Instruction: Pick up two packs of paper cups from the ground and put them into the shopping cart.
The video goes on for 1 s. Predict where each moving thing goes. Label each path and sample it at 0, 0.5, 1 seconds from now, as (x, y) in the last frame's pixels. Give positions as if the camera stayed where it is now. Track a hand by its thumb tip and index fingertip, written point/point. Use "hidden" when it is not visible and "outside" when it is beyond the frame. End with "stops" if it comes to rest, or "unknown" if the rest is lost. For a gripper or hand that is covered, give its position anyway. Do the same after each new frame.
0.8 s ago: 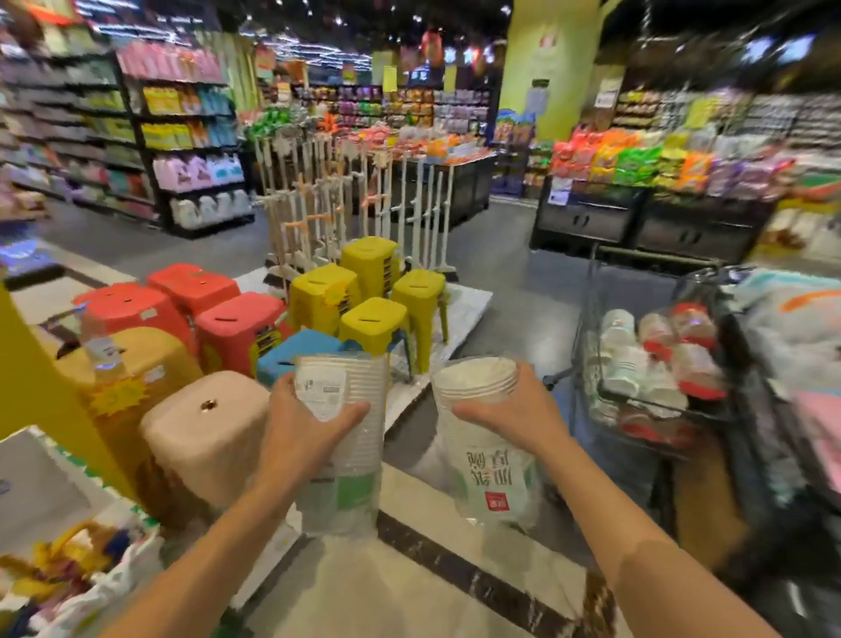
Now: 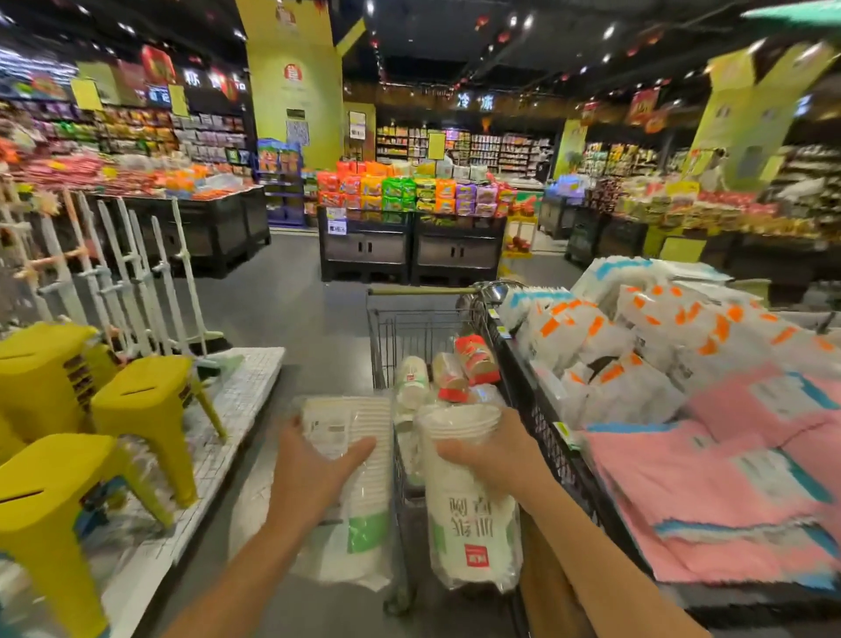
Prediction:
pack of white paper cups with green label: (343, 489) (395, 366) (414, 341)
pack of white paper cups with red logo: (469, 497) (467, 387) (462, 373)
left hand: (379, 441)/(322, 411) (412, 342)/(382, 329) (426, 322)/(402, 321)
right hand: (439, 448)/(460, 427) (445, 350)/(477, 349) (443, 343)/(471, 349)

